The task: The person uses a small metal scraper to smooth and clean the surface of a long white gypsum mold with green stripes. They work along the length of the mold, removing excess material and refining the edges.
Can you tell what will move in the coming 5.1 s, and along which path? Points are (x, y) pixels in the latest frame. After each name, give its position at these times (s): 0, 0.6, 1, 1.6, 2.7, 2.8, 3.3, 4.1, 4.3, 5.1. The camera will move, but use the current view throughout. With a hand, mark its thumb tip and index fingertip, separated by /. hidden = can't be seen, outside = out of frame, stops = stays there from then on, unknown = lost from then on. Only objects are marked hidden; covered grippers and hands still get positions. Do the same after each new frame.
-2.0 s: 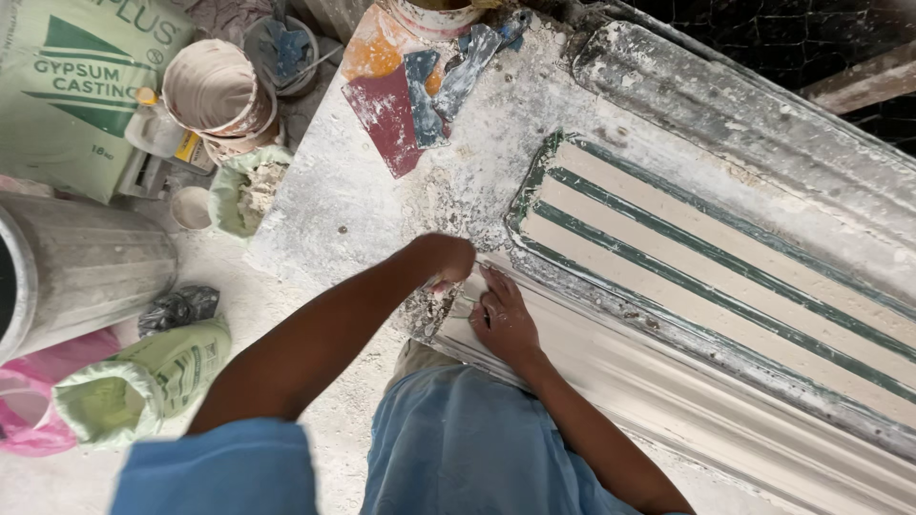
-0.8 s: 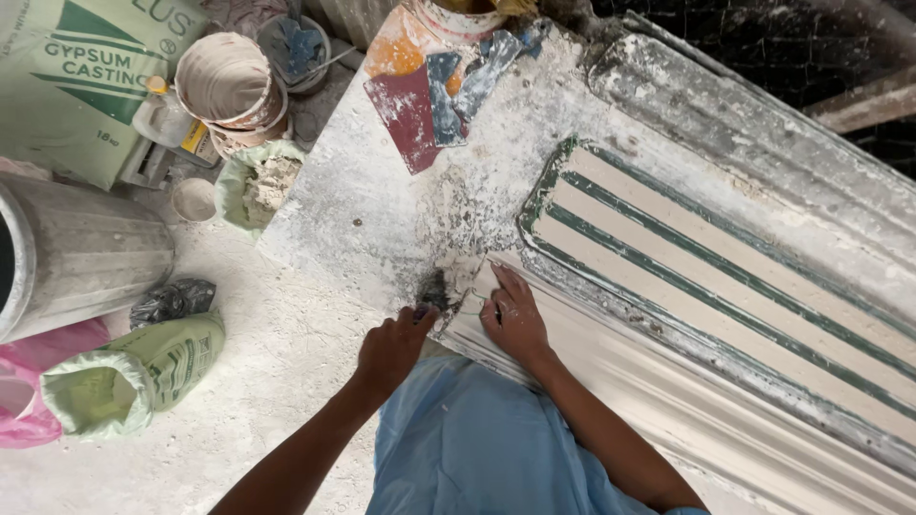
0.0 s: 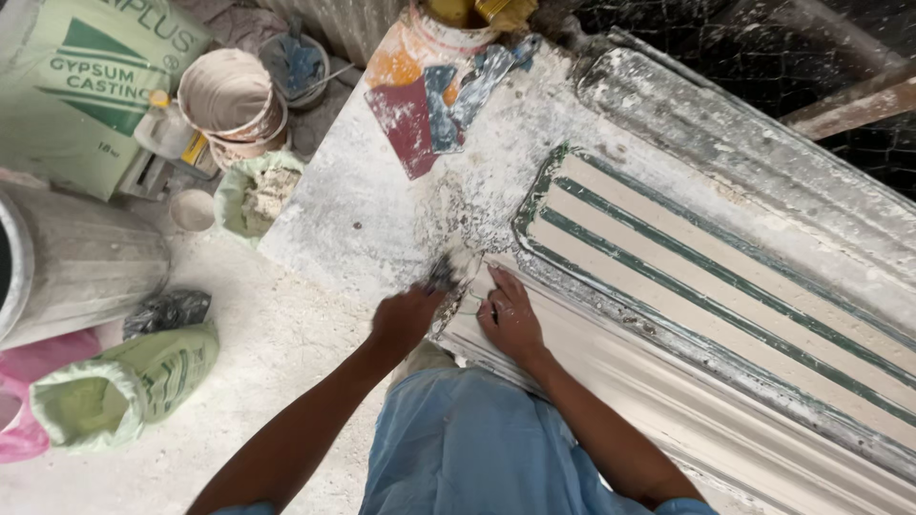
small metal scraper with purple and yellow handle: (435, 282) (302, 196) (334, 231) (361, 252) (338, 221) (370, 238) (356, 224) (307, 204) (395, 227) (564, 312)
left hand: (431, 301)/(442, 286) (314, 210)/(306, 208) (338, 231)/(354, 239) (371, 290)/(358, 273) (343, 252)/(328, 227) (363, 267)/(355, 237) (346, 251)/(337, 225) (317, 212)/(326, 206) (394, 232)/(406, 238) (539, 321)/(542, 292)
right hand: (486, 303)/(494, 303) (488, 305)/(496, 307) (490, 308)/(496, 309) (491, 306)/(493, 289) (570, 311)/(580, 294) (567, 309)/(574, 294) (565, 296)/(572, 276) (578, 297)/(580, 284) (603, 299)/(604, 291) (573, 332)/(571, 313)

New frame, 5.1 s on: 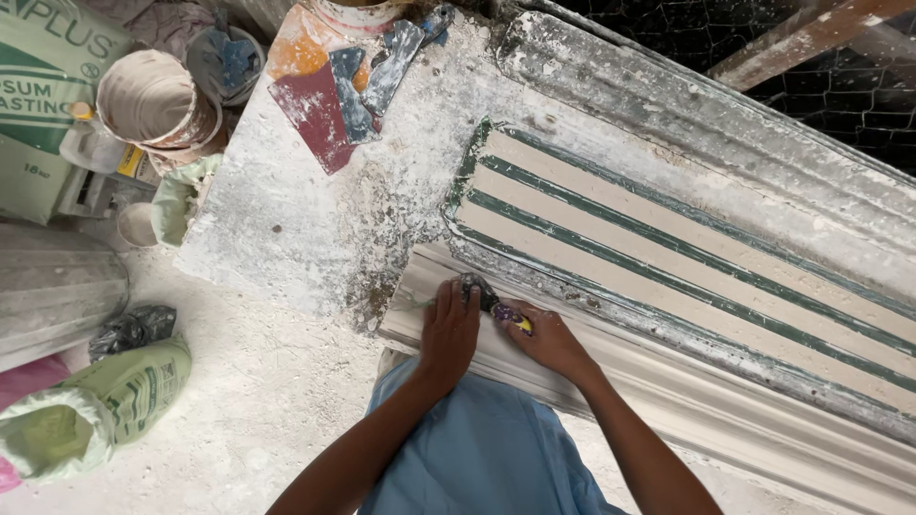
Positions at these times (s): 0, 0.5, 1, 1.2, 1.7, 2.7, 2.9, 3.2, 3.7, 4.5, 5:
small metal scraper with purple and yellow handle: (497, 306) (445, 281) (428, 272) (444, 288) (427, 275) (577, 323) (604, 326) (561, 314) (694, 372) (737, 402) (851, 458)
left hand: (472, 318)/(472, 288) (415, 287)/(415, 265) (402, 278)/(385, 248) (446, 283)/(442, 270) (412, 282)/(431, 268) (578, 332)/(578, 317) (605, 332)/(603, 321) (557, 328)/(579, 312) (700, 386)/(701, 369) (738, 411)/(729, 395) (852, 466)/(846, 448)
right hand: (505, 326)/(506, 305) (453, 296)/(451, 274) (438, 283)/(440, 267) (458, 324)/(460, 307) (607, 385)/(654, 370) (587, 383)/(649, 372) (609, 392)/(654, 377) (728, 444)/(774, 438) (725, 450)/(778, 440) (751, 471)/(796, 462) (801, 495)/(827, 481)

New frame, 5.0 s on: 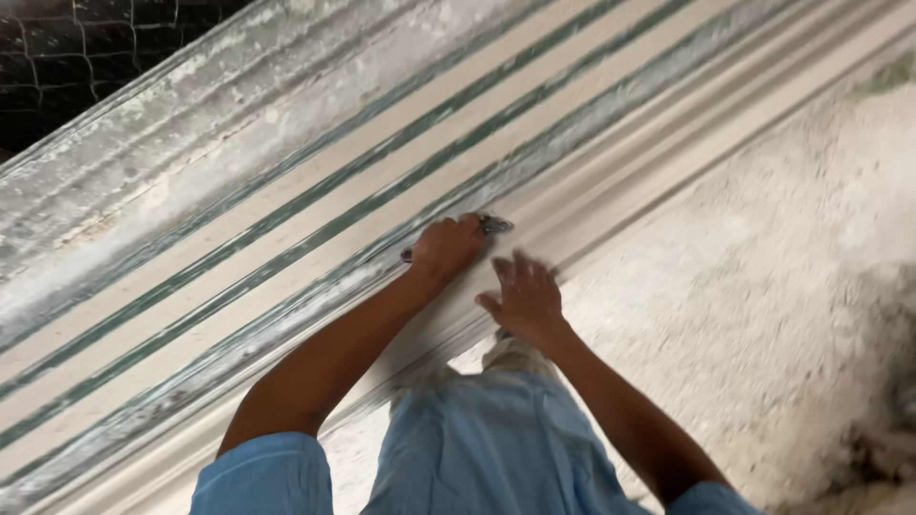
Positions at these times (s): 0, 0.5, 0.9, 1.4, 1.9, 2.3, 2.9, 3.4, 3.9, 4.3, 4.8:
small metal scraper with purple and yellow handle: (472, 232) (420, 274) (530, 212) (543, 205) (519, 210) (606, 166) (643, 154) (575, 204) (708, 101) (635, 155) (710, 112)
left hand: (475, 238)/(464, 227) (403, 285)/(424, 260) (529, 220)/(526, 208) (546, 212)/(533, 201) (521, 219)/(518, 206) (602, 171)/(591, 166) (651, 151)/(637, 141) (574, 208)/(571, 192) (711, 104)/(703, 99) (632, 166)/(637, 141) (717, 115)/(708, 102)
right hand: (483, 297)/(506, 253) (586, 229)/(606, 179) (578, 231)/(593, 182) (593, 225)/(615, 174) (688, 132)/(707, 99) (690, 138)/(707, 103) (699, 137)/(712, 105) (705, 140)/(717, 104) (786, 98)/(783, 73) (810, 66)/(803, 39) (819, 85)/(813, 58)

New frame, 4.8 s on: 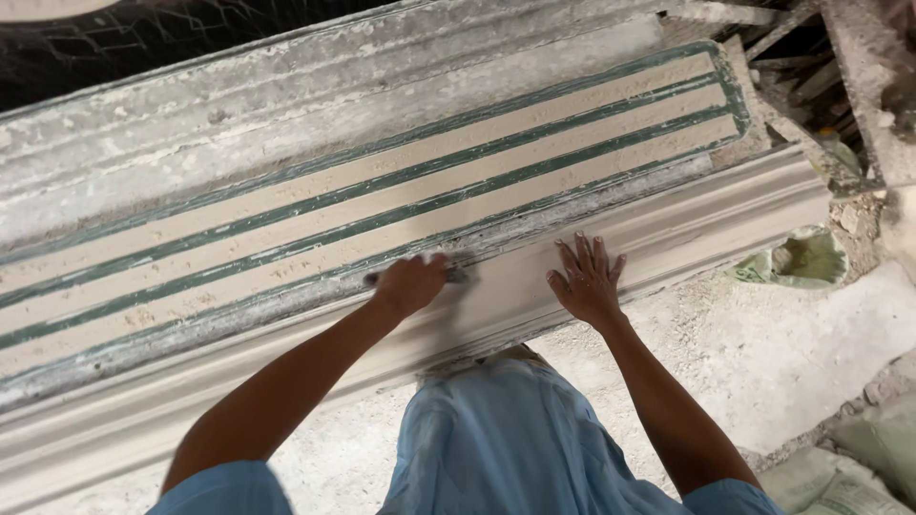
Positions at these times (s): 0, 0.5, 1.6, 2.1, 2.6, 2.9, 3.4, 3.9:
small metal scraper with purple and yellow handle: (432, 275) (482, 263) (516, 252) (602, 228) (533, 244) (563, 243) (622, 203) (653, 197)
left hand: (434, 281)/(437, 263) (481, 269)/(486, 253) (516, 263)/(520, 250) (596, 232)/(596, 215) (523, 254)/(528, 239) (557, 249)/(558, 233) (629, 207)/(622, 201) (665, 199)/(653, 192)
right hand: (551, 273)/(560, 242) (538, 283)/(569, 248) (665, 227)/(674, 198) (663, 236)/(676, 206) (660, 234)/(676, 203) (653, 242)/(672, 212) (740, 195)/(770, 171) (743, 184)/(760, 154)

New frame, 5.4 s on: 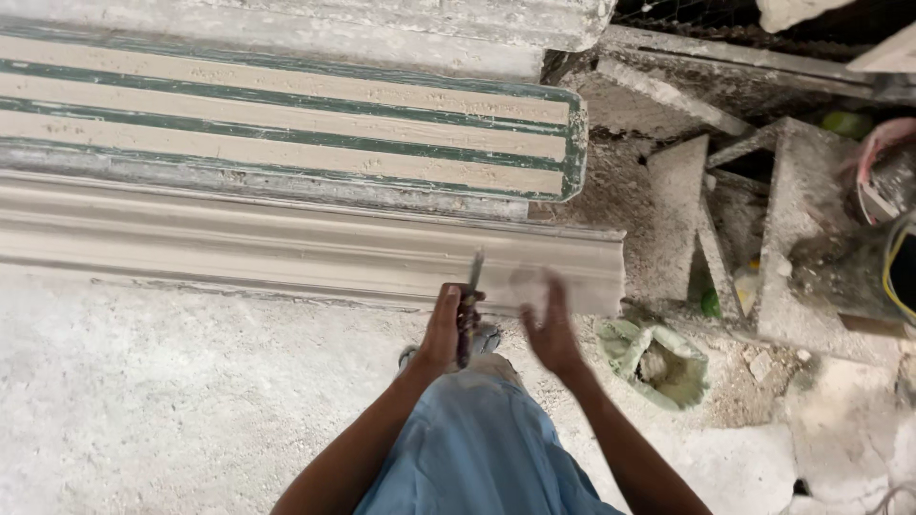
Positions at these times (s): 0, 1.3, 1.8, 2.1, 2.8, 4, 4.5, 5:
small metal scraper with purple and yellow handle: (469, 296) (642, 329) (658, 338) (635, 324) (635, 306) (666, 321) (659, 360) (640, 323)
left hand: (452, 295)/(472, 296) (547, 262)/(542, 243) stops
right hand: (525, 308)/(542, 276) (654, 345)/(651, 331) (664, 354)/(659, 343) (647, 339)/(642, 330) (646, 326)/(639, 319) (677, 335)/(673, 323) (661, 364)/(657, 351) (650, 333)/(643, 319)

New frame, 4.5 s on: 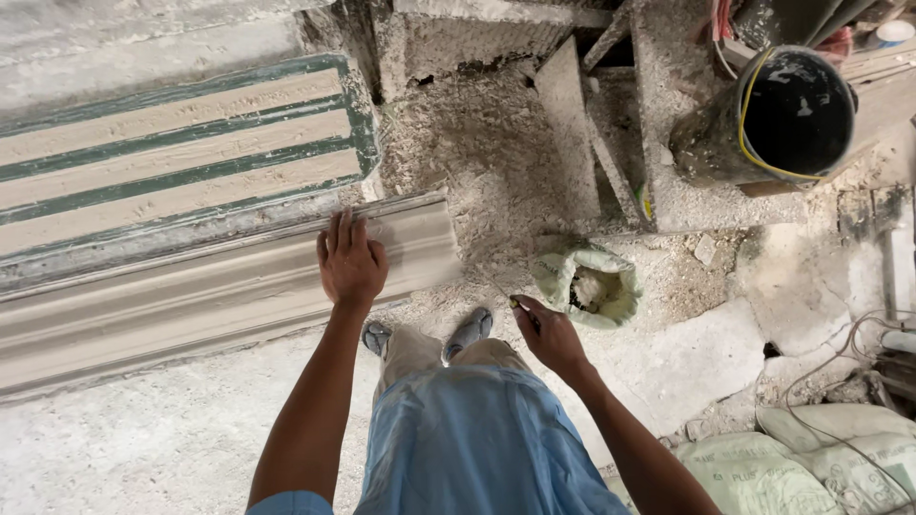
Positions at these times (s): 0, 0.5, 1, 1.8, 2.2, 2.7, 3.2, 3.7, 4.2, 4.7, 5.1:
small metal scraper with purple and yellow handle: (510, 299) (484, 266) (492, 280) (496, 218) (461, 261) (476, 260) (471, 261) (476, 262) (474, 258) (477, 265) (460, 295)
right hand: (510, 303)/(508, 289) (494, 274)/(490, 259) (504, 295)/(502, 280) (504, 235)/(501, 222) (472, 277)/(462, 270) (500, 269)/(484, 277) (476, 289)/(469, 301) (478, 293)/(479, 297) (475, 296)/(474, 300) (475, 300)/(478, 300) (469, 306)/(467, 322)

